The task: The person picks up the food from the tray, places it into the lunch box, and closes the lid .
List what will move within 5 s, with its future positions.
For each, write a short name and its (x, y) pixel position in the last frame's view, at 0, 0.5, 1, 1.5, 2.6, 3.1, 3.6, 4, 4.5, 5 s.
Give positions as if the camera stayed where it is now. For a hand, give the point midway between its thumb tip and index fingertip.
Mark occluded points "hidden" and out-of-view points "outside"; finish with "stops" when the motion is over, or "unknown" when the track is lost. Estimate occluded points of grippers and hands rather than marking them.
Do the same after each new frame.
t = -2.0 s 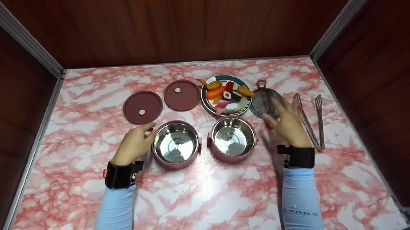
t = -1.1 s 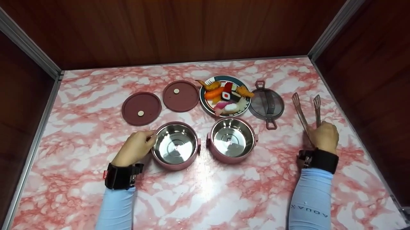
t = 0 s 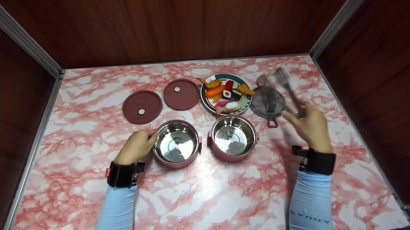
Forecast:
metal tongs: (284, 97) (261, 103) (254, 104) (252, 104) (256, 103) (256, 103) (256, 96) (223, 111) (193, 135) (190, 141)
square sushi roll with red center: (227, 94) (227, 94) (227, 94) (226, 94) (236, 94) (236, 94) (230, 81) (193, 102) (167, 134) (165, 139)
right hand: (293, 104) (272, 106) (266, 108) (263, 109) (264, 108) (263, 108) (265, 105) (237, 119) (208, 143) (202, 146)

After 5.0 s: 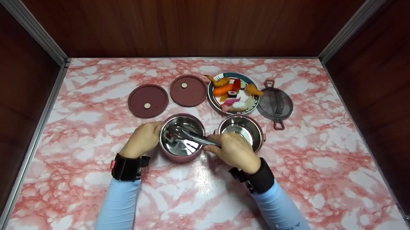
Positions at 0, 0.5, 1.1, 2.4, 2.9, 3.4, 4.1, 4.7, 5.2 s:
metal tongs: (197, 138) (198, 138) (195, 141) (200, 138) (199, 137) (255, 97) (270, 100) (267, 103) (267, 102)
right hand: (208, 144) (211, 144) (210, 146) (214, 142) (214, 140) (266, 105) (280, 105) (277, 107) (277, 108)

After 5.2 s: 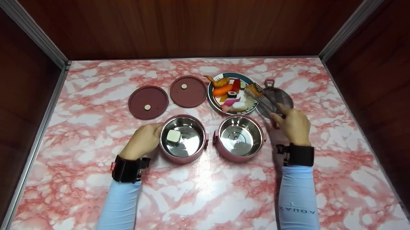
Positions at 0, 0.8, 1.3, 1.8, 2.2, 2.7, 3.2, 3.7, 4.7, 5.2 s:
metal tongs: (267, 102) (268, 97) (231, 116) (204, 141) (201, 146) (200, 146) (221, 124) (259, 104) (261, 112) (259, 112)
fried chicken drumstick: (254, 90) (248, 82) (203, 103) (180, 141) (178, 147) stops
right hand: (277, 107) (278, 104) (249, 121) (222, 143) (216, 146) (213, 146) (234, 129) (273, 110) (271, 116) (271, 117)

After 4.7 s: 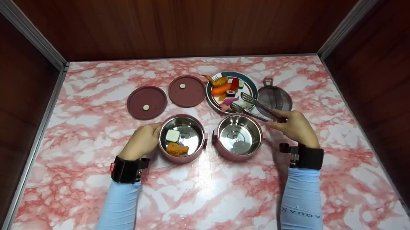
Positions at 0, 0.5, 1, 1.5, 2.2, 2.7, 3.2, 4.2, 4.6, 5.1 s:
metal tongs: (259, 111) (258, 111) (258, 111) (257, 111) (258, 110) (255, 111) (257, 111) (222, 122) (211, 131) (206, 136)
shrimp nigiri sushi: (234, 106) (234, 106) (234, 106) (233, 105) (232, 105) (232, 106) (231, 105) (189, 119) (186, 127) (185, 130)
right hand: (270, 115) (270, 115) (271, 115) (269, 116) (269, 115) (266, 117) (269, 116) (241, 125) (228, 133) (224, 143)

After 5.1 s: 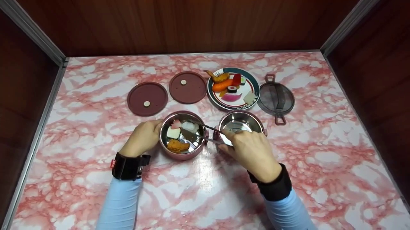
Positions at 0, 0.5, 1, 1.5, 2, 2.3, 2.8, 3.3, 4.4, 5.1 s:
metal tongs: (207, 133) (207, 133) (206, 135) (208, 133) (251, 92) (252, 97) (253, 101) (257, 101) (259, 99) (254, 94)
right hand: (226, 140) (225, 139) (219, 137) (221, 133) (264, 99) (264, 102) (262, 105) (265, 104) (268, 104) (263, 98)

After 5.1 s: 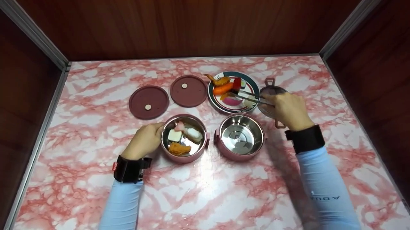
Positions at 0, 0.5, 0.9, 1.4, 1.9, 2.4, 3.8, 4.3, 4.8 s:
metal tongs: (254, 98) (253, 101) (223, 117) (208, 131) (208, 131) (236, 108) (252, 110) (256, 104) (245, 108)
small dark maki roll: (234, 93) (230, 86) (199, 108) (188, 122) stops
magenta and white nigiri sushi: (233, 102) (233, 102) (233, 102) (233, 102) (233, 102) (233, 102) (232, 104) (237, 95) (220, 95)
right hand: (264, 101) (266, 106) (240, 124) (225, 133) (223, 134) (246, 116) (265, 115) (270, 110) (263, 114)

